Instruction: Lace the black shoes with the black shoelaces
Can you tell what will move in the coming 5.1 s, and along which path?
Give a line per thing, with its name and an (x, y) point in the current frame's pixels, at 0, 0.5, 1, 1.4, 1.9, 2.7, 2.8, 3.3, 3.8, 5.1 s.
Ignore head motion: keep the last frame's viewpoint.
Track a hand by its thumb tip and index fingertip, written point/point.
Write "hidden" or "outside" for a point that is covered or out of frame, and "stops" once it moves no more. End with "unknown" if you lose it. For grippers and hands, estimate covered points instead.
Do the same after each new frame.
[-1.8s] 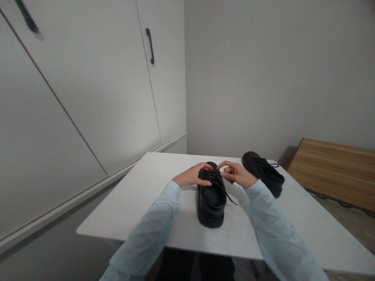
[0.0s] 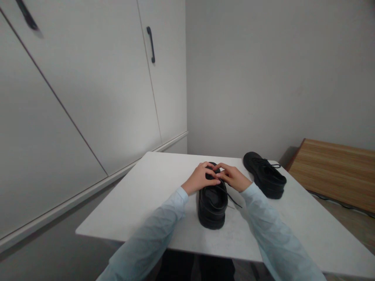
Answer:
black shoelace: (219, 178) (220, 180) (211, 175) (208, 175) (210, 179) (213, 175) stops
left hand: (220, 183)/(219, 179) (218, 179)/(217, 179) (208, 163)/(206, 166) (201, 159)/(200, 162) (206, 176)/(205, 179) (210, 168)/(206, 171) (211, 170)/(207, 172) (213, 172)/(207, 172) (208, 169)/(205, 173) (205, 172)/(210, 174)
right hand: (215, 175)/(214, 173) (222, 165)/(220, 166) (220, 188)/(210, 169) (220, 188)/(210, 169) (221, 189)/(211, 169) (217, 170)/(220, 172) (217, 171)/(220, 172) (216, 171)/(219, 173) (217, 171)/(221, 173) (219, 173)/(216, 175)

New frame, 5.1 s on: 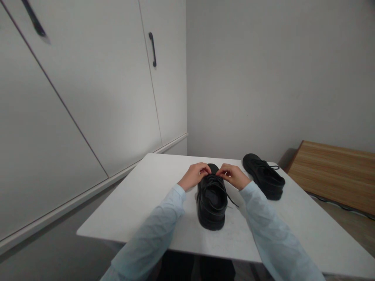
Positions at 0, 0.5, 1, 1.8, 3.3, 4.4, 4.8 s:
left hand: (206, 173)/(211, 175) (213, 175)/(211, 175) (212, 173)/(210, 175) (215, 173)/(212, 171) (206, 177)/(206, 174) (215, 176)/(211, 177) (212, 175)/(208, 177)

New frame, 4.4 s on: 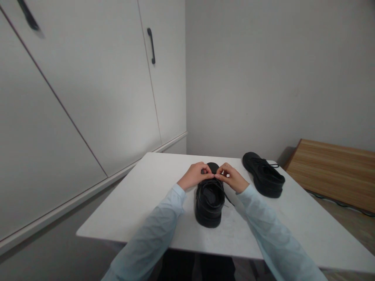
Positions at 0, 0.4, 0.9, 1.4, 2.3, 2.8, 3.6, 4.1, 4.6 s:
left hand: (215, 176)/(211, 176) (212, 174)/(208, 176) (211, 174)/(206, 176) (217, 176)/(210, 178) (207, 177)/(201, 178) (205, 180)/(198, 180) (204, 181)/(197, 181) (205, 181)/(199, 180) (207, 179)/(199, 180)
right hand: (214, 175)/(218, 176) (216, 174)/(219, 177) (218, 175)/(222, 177) (215, 173)/(221, 178) (223, 178)/(229, 181) (224, 180)/(228, 182) (224, 182)/(227, 181) (220, 176)/(226, 176) (210, 194)/(220, 190)

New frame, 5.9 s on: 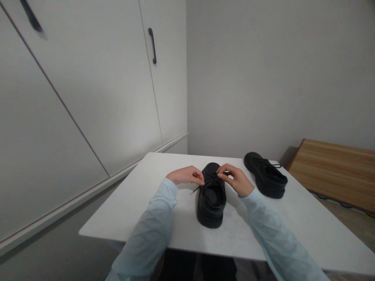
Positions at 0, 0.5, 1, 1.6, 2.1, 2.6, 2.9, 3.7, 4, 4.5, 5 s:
black shoelace: (212, 179) (215, 174) (216, 174) (216, 174) (216, 173) (216, 173) (215, 173) (212, 174) (212, 171) (212, 178) (211, 180)
left hand: (205, 186)/(202, 185) (215, 178)/(213, 171) (218, 182)/(214, 176) (215, 179)/(213, 177) (215, 176)/(215, 175) (218, 175)/(214, 173) (214, 174)/(212, 172) (204, 161)/(200, 169) (195, 155)/(195, 159) (194, 153)/(191, 162) (193, 159)/(188, 165)
right hand: (218, 174)/(220, 176) (218, 171)/(220, 174) (218, 169)/(221, 173) (216, 171)/(219, 174) (218, 170)/(220, 174) (217, 171)/(218, 175) (219, 171)/(219, 174) (226, 169)/(228, 176) (233, 166)/(237, 176) (233, 163)/(236, 171) (230, 171)/(234, 180)

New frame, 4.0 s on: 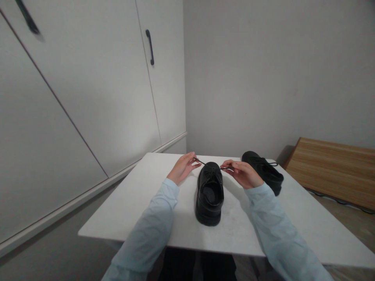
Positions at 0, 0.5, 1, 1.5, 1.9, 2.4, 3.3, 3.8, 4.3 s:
black shoelace: (212, 169) (212, 176) (211, 178) (213, 177) (214, 178) (215, 178) (215, 180) (214, 177) (213, 175)
left hand: (195, 154)/(195, 158) (194, 152)/(191, 161) (193, 158)/(188, 164) (203, 163)/(200, 164) (213, 177)/(211, 176) (213, 178)/(211, 177) (212, 179)/(209, 177) (211, 179)/(210, 177) (204, 180)/(206, 177)
right hand: (233, 164)/(237, 174) (232, 161)/(235, 169) (230, 169)/(234, 177) (235, 161)/(239, 165) (223, 168)/(225, 168) (218, 178)/(219, 177) (220, 181)/(222, 185) (218, 180)/(210, 178) (218, 175)/(211, 173)

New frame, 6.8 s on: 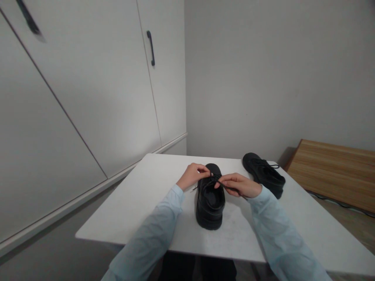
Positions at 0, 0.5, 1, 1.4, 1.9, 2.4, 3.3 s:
right hand: (221, 182)/(215, 187) (216, 176)/(211, 173) (217, 177)/(213, 175) (216, 177)/(213, 177) (215, 177)/(216, 177) (217, 176)/(218, 177) (223, 177)/(224, 179)

